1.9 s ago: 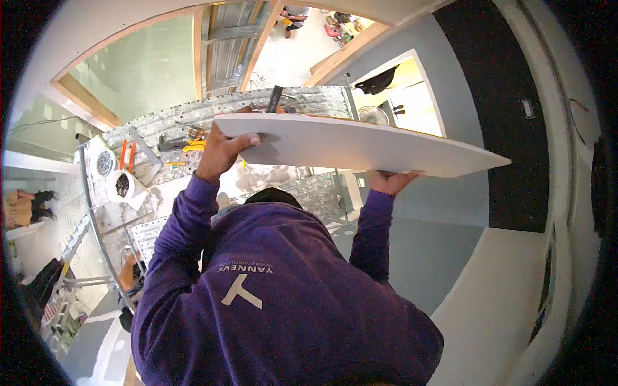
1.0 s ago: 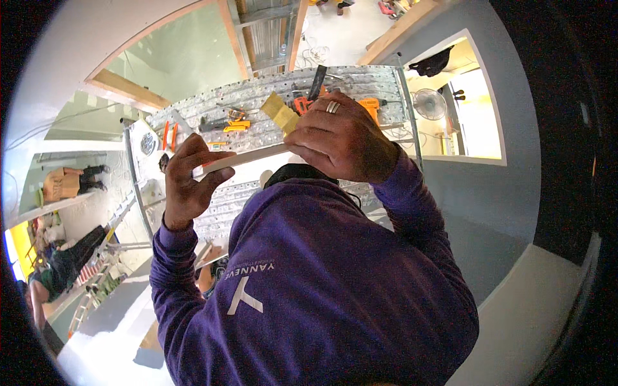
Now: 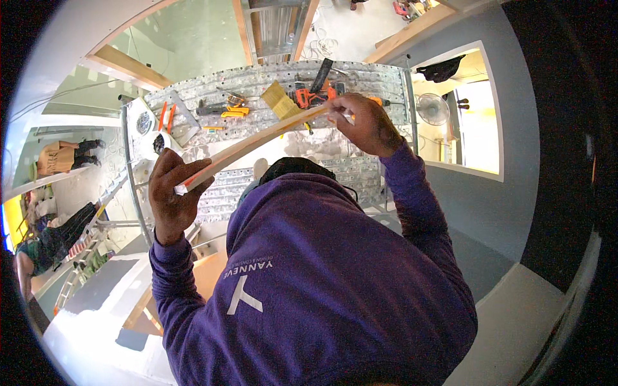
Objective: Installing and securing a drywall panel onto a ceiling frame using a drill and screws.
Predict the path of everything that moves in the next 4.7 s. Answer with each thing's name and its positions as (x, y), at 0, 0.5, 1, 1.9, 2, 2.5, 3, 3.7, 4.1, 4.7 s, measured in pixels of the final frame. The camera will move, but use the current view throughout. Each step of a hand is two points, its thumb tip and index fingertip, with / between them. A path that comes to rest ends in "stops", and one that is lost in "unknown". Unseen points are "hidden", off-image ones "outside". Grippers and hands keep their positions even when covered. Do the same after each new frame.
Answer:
cut drywall panel: (259, 139) (252, 155) (254, 154) (259, 152) (259, 152) (256, 154) (267, 154) (270, 155) (267, 159) (265, 160)
left hand: (213, 182)/(206, 157) (219, 190)/(213, 166) (223, 186)/(219, 165) (222, 184)/(223, 164) (223, 186)/(223, 165) (226, 192)/(232, 170) (217, 196)/(224, 173) (221, 194)/(221, 171) (221, 194)/(224, 174) (219, 199)/(216, 178)
right hand: (332, 116)/(333, 110) (290, 148)/(289, 140) (293, 143)/(297, 138) (297, 145)/(295, 136) (296, 148)/(296, 141) (302, 138)/(307, 135) (349, 121)/(354, 119) (314, 153)/(315, 142) (314, 154)/(315, 150) (324, 145)/(325, 137)

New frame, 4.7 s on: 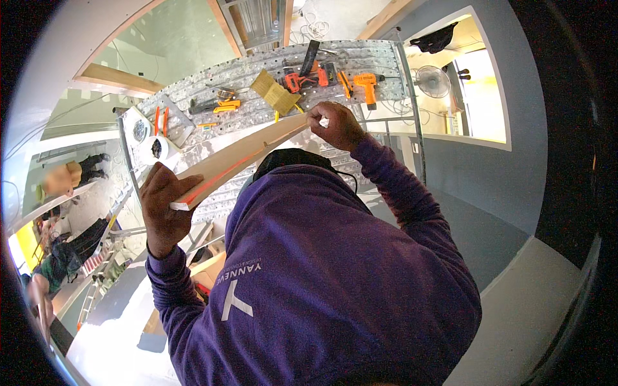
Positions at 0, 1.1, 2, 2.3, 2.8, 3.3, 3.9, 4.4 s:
left hand: (202, 198)/(195, 177) (203, 199)/(203, 178) (208, 204)/(209, 180) (219, 205)/(222, 180) (211, 219)/(209, 187) (219, 215)/(221, 181) (207, 208)/(204, 178) (210, 202)/(206, 176)
right hand: (309, 128)/(310, 119) (321, 115)/(324, 112) (300, 133)/(305, 129) (300, 126)/(305, 124) (337, 114)/(339, 110) (288, 160)/(287, 156) (335, 120)/(335, 113) (306, 132)/(302, 131)

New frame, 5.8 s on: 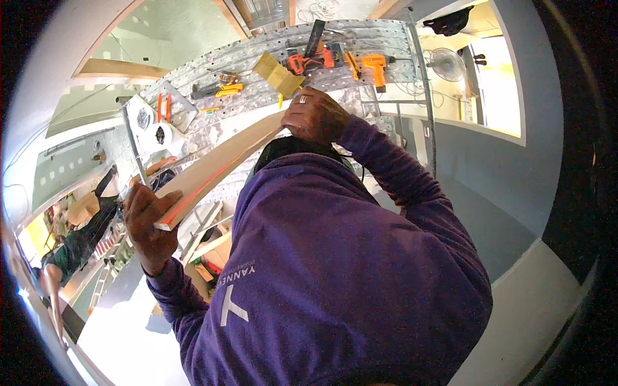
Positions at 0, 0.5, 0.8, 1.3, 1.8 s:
left hand: (185, 209)/(176, 192) (191, 210)/(177, 195) (182, 212)/(167, 197) (185, 213)/(171, 196) (177, 213)/(165, 201)
right hand: (292, 129)/(290, 124) (291, 121)/(294, 117) (306, 107)/(303, 100) (295, 118)/(296, 115) (309, 109)/(309, 103)

